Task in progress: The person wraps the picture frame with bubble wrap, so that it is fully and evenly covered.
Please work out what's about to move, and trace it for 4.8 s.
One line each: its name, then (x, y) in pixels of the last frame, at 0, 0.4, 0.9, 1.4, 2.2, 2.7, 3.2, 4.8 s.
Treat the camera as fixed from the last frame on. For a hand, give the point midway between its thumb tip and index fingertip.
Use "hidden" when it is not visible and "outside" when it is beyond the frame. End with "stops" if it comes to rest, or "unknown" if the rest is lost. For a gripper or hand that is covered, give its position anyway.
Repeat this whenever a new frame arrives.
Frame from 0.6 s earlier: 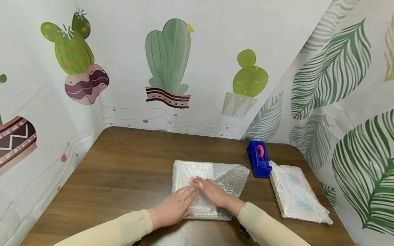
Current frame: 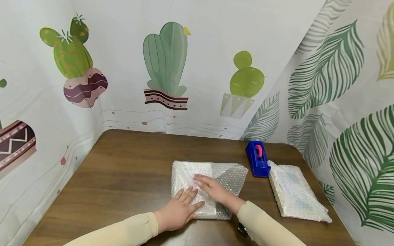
bubble wrap sheet around white picture frame: (205, 188) (206, 186) (205, 186) (204, 186) (198, 186) (194, 185) stops
left hand: (201, 210) (200, 206) (201, 206) (201, 202) (203, 203) (202, 203) (200, 203) (202, 200)
right hand: (199, 178) (244, 173) (228, 168) (229, 162) (210, 160) (194, 163) (195, 167) (200, 161)

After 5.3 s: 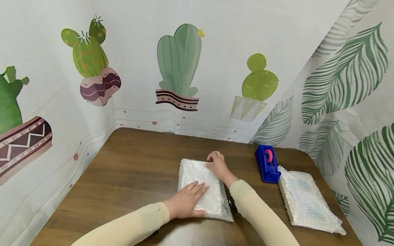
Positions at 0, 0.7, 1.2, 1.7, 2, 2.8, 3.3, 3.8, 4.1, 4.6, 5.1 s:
left hand: (208, 200) (206, 200) (209, 200) (208, 198) (208, 203) (211, 204) (212, 206) stops
right hand: (208, 163) (220, 198) (213, 198) (216, 176) (213, 175) (210, 181) (211, 164) (208, 163) (209, 164) (209, 163) (213, 166)

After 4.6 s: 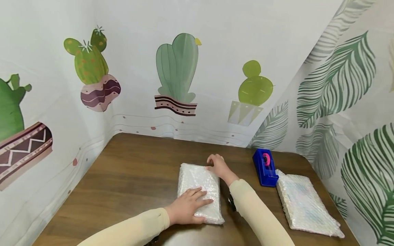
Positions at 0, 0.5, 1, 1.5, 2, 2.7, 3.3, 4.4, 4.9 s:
left hand: (211, 211) (210, 210) (211, 211) (210, 211) (211, 211) (209, 205) (203, 197) stops
right hand: (207, 167) (211, 169) (209, 168) (206, 168) (210, 174) (207, 179) (207, 179) (206, 178) (240, 162)

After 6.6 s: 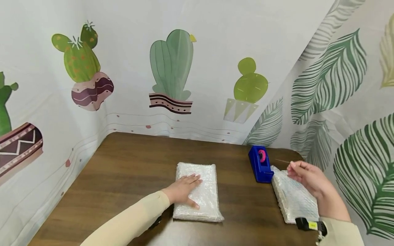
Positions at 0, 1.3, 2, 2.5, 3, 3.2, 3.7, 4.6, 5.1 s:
strip of clear tape: hidden (267, 189) (266, 188) (274, 176) (272, 195) (270, 198) (268, 198) (266, 185) (266, 185)

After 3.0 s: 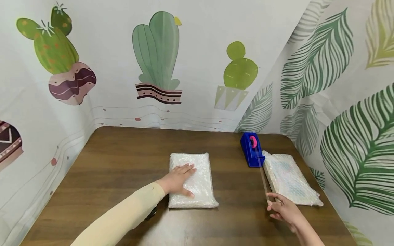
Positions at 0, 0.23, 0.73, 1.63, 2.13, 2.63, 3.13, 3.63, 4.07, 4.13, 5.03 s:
strip of clear tape: (264, 180) (262, 183) (260, 183) (258, 171) (258, 172) (258, 171) (256, 172) (250, 165) (207, 179) (202, 182) (186, 186)
right hand: (266, 201) (266, 205) (261, 205) (258, 162) (255, 161) (258, 162) (256, 165) (249, 159) (207, 177) (202, 180) (186, 188)

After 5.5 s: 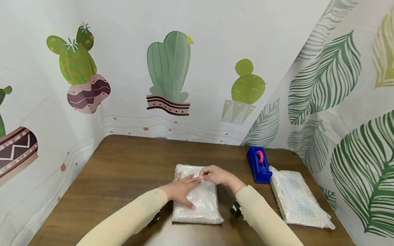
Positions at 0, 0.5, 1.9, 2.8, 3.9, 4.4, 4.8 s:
strip of clear tape: (199, 182) (200, 177) (192, 179) (182, 189) (185, 187) (200, 175) (200, 173)
left hand: (198, 196) (201, 199) (211, 205) stops
right hand: (200, 181) (202, 175) (195, 176) (184, 192) (187, 189) (203, 174) (204, 169)

